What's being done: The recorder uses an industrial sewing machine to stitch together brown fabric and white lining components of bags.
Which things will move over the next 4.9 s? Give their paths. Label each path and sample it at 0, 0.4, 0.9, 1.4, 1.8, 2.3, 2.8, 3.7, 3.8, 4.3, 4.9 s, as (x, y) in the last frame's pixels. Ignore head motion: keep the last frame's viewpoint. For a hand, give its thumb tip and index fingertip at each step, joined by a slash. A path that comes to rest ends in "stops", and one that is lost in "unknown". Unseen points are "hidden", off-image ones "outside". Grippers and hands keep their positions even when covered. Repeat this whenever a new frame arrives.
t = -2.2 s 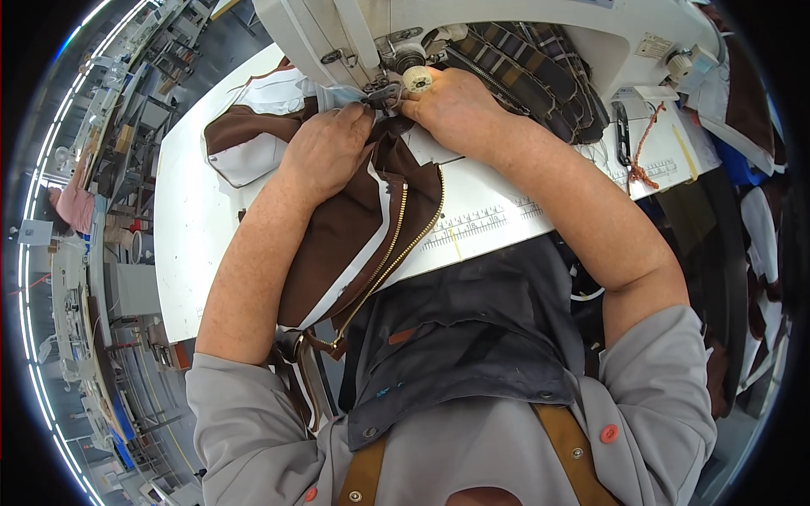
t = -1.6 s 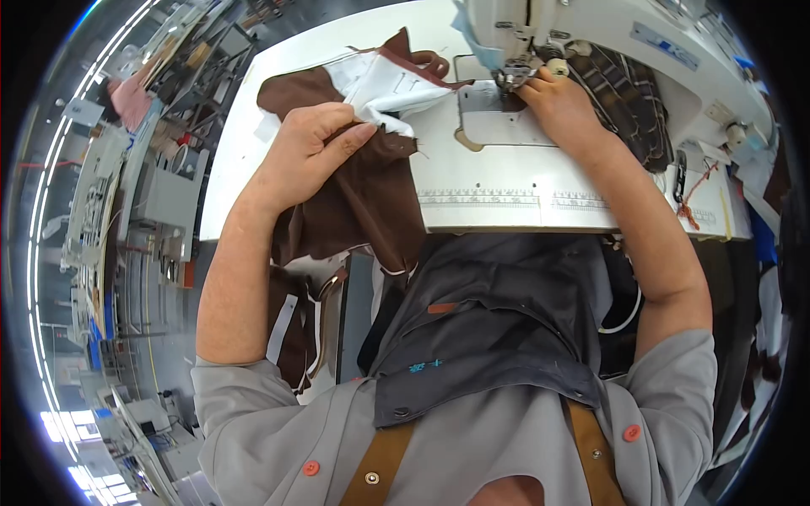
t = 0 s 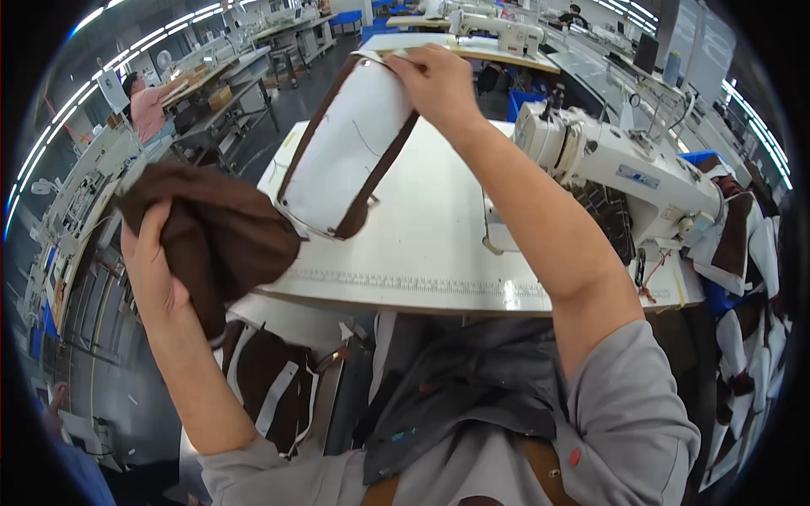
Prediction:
white and brown bag shell with handles: (344, 145) (384, 197) (384, 197) (384, 197) (384, 197) (373, 188) (376, 184) (360, 187) (356, 188) (360, 186) (424, 174)
brown zippered bag lining: (221, 240) (373, 278) (378, 283) (383, 282) (381, 276) (389, 264) (399, 262) (410, 262) (407, 264) (407, 276) (453, 295)
left hand: (176, 202)/(170, 178) (455, 288)/(441, 232) (452, 298)/(442, 236) (454, 283)/(450, 272) (433, 228)/(443, 218) (444, 213)/(455, 204) (438, 211)/(452, 199) (453, 226)/(470, 164) (448, 226)/(461, 167) (430, 235)/(431, 203) (496, 229)/(489, 232)
right hand: (394, 64)/(400, 64) (488, 245)/(490, 235) (474, 293)/(478, 277) (465, 268)/(475, 261) (474, 225)/(482, 215) (468, 212)/(459, 210) (466, 209)/(459, 206) (460, 210)/(466, 210) (461, 211)/(467, 209) (465, 223)/(465, 219) (527, 237)/(518, 229)

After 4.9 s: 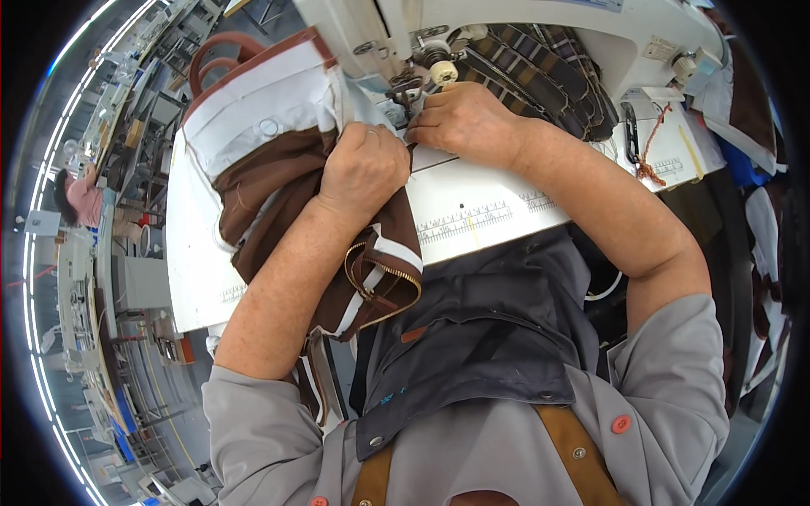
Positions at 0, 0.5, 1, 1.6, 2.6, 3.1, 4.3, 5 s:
white and brown bag shell with handles: (263, 139) (269, 116) (269, 114) (257, 106) (233, 156) hidden (231, 375) (231, 375)
brown zippered bag lining: (361, 259) (360, 245) (354, 241) (345, 228) (320, 264) (225, 447) (248, 359) (248, 359)
left hand: (384, 149)/(377, 158) (395, 130)/(388, 138) (394, 127)/(387, 135) (386, 120)/(385, 122) (338, 176)/(337, 182) (155, 454)/(146, 462) (351, 411)/(334, 387) (332, 392)/(313, 367)
right hand: (434, 140)/(417, 134) (441, 119)/(440, 119) (440, 121)/(436, 117) (436, 117)/(429, 110) (450, 102)/(431, 96) (456, 73)/(433, 69) (467, 71)/(446, 66) (448, 106)/(434, 101)

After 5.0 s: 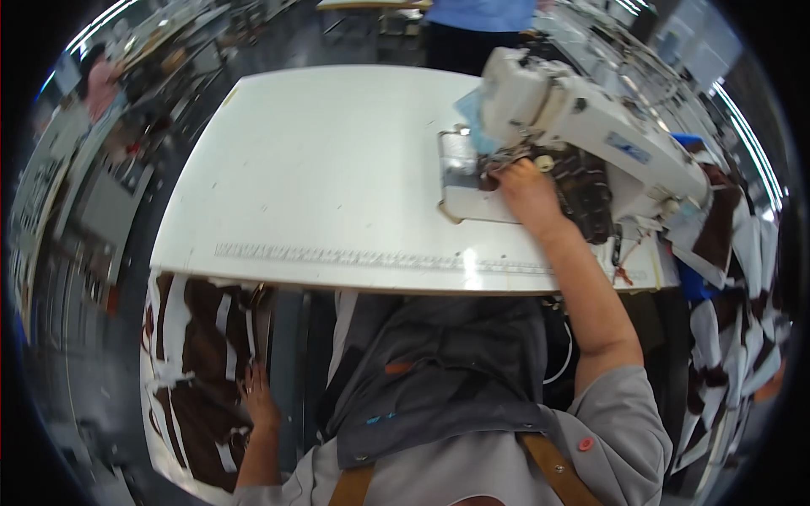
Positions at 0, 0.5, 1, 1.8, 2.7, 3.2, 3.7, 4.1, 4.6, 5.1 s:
second white and brown bag shell with handles: (713, 228) (713, 228) (713, 228) (710, 233) (577, 190) (330, 166) (334, 199) (333, 191) (336, 196) (322, 158)
left hand: (267, 399)/(259, 366) (305, 350)/(300, 329) (405, 291)/(421, 276) (480, 273)/(492, 250) (556, 373)/(573, 304) (196, 233)/(244, 181) (271, 256)/(230, 241) (300, 217)/(241, 192) (359, 200)/(349, 192) (336, 135)/(343, 123)
right hand: (505, 182)/(495, 174) (513, 182)/(505, 174) (734, 295)/(737, 285) (723, 236)/(725, 235) unknown

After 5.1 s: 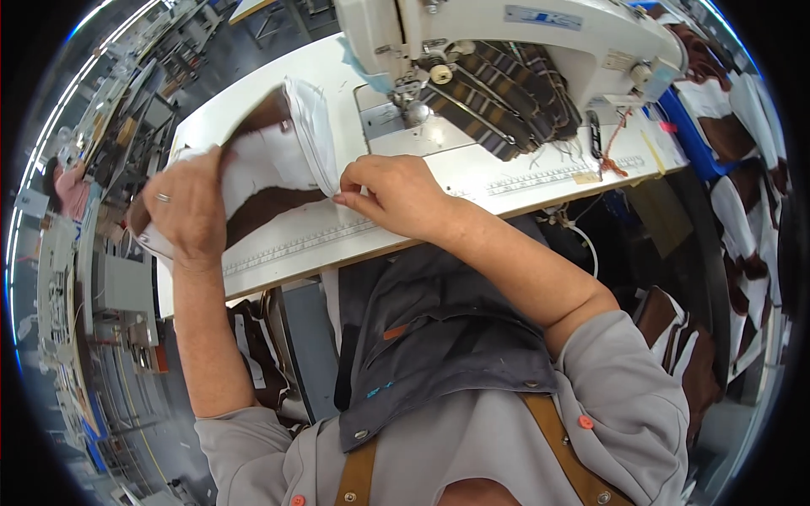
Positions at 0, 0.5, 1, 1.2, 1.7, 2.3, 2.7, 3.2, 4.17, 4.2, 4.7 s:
second brown zippered bag lining: (694, 367) (694, 367) (687, 374) (684, 381) (727, 372) (506, 351) (455, 334) (479, 354) (280, 337) (284, 334) (310, 320)
left hand: (223, 160)/(218, 150) (328, 253)/(303, 224) (420, 246)/(413, 218) (424, 243)/(422, 219) (525, 321)/(542, 271) (404, 267)/(380, 258) (356, 245)/(344, 239) (461, 247)/(437, 176) (191, 298)/(187, 281) (198, 300)/(195, 284) (222, 298)/(235, 296)
right hand: (345, 201)/(360, 191) (549, 184)/(559, 185) (690, 362)/(703, 367) (692, 391)/(699, 403) (712, 314)/(710, 312) (562, 249)/(560, 228) (532, 216)/(535, 198) (520, 240)/(491, 185) (374, 274)/(362, 273) (374, 270)/(363, 268) (365, 248)/(354, 245)

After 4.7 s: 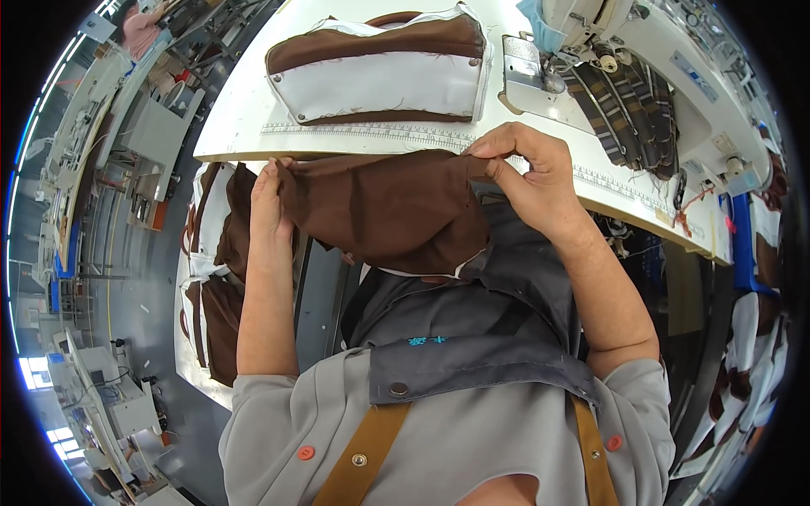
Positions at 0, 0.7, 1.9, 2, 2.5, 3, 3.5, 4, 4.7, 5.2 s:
second white and brown bag shell with handles: (377, 73) (377, 73) (377, 73) (377, 73) (377, 73) (393, 59) (369, 47) (401, 37) (389, 46) (403, 49)
second brown zippered bag lining: (386, 209) (403, 216) (432, 158) (431, 158) (427, 140) (426, 145) (456, 161) (476, 146) (378, 117) (399, 113)
left hand: (270, 162)/(286, 166) (421, 205)/(431, 181) (457, 105)/(452, 101) (456, 104)/(452, 100) (436, 92)/(448, 11) (446, 97)/(454, 53) (480, 88)/(477, 91) (497, 68)/(502, 65) (490, 81)/(502, 68) (495, 90)/(508, 76)
right hand: (480, 164)/(475, 155) (460, 195)/(458, 183) (490, 103)/(482, 97) (485, 105)/(480, 97) (495, 105)/(492, 94) (505, 101)/(505, 95) (517, 92)/(511, 87) (519, 166)/(532, 132) (529, 146)/(537, 121) (533, 103)/(531, 95)

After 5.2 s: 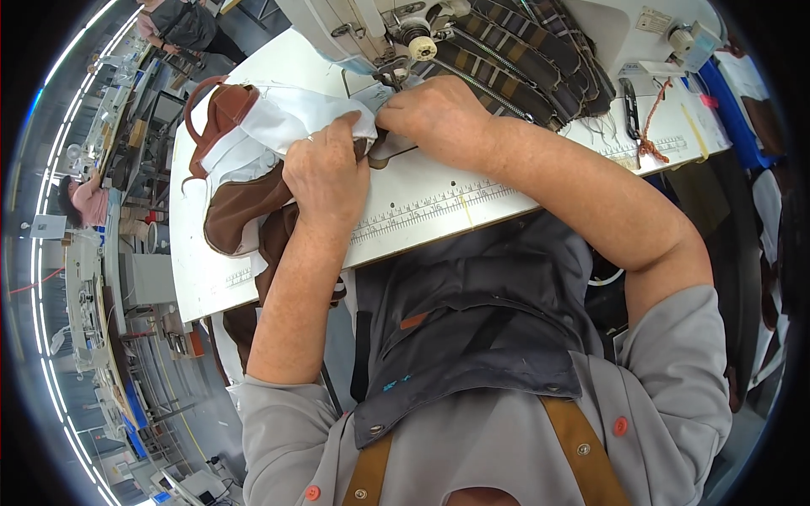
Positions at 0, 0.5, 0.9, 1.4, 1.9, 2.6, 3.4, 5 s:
second white and brown bag shell with handles: (266, 152) (267, 150) (267, 117) (265, 105) (264, 104) (263, 102) (261, 90) (190, 131)
second brown zippered bag lining: (278, 240) (287, 241) (277, 205) (277, 206) (276, 199) (277, 200) (276, 195) (212, 299)
left hand: (354, 145)/(355, 124) (383, 152)/(383, 144) (381, 127)/(383, 117) (377, 120)/(378, 111) (379, 120)/(381, 111) (375, 110)/(376, 104) (376, 102)/(374, 102) (164, 357)/(162, 338)
right hand: (400, 129)/(394, 121) (429, 126)/(422, 120) (433, 110)/(435, 107) (433, 106)/(431, 102) (439, 111)/(427, 99) (434, 104)/(430, 98) (438, 93)/(429, 87) (119, 31)/(132, 19)

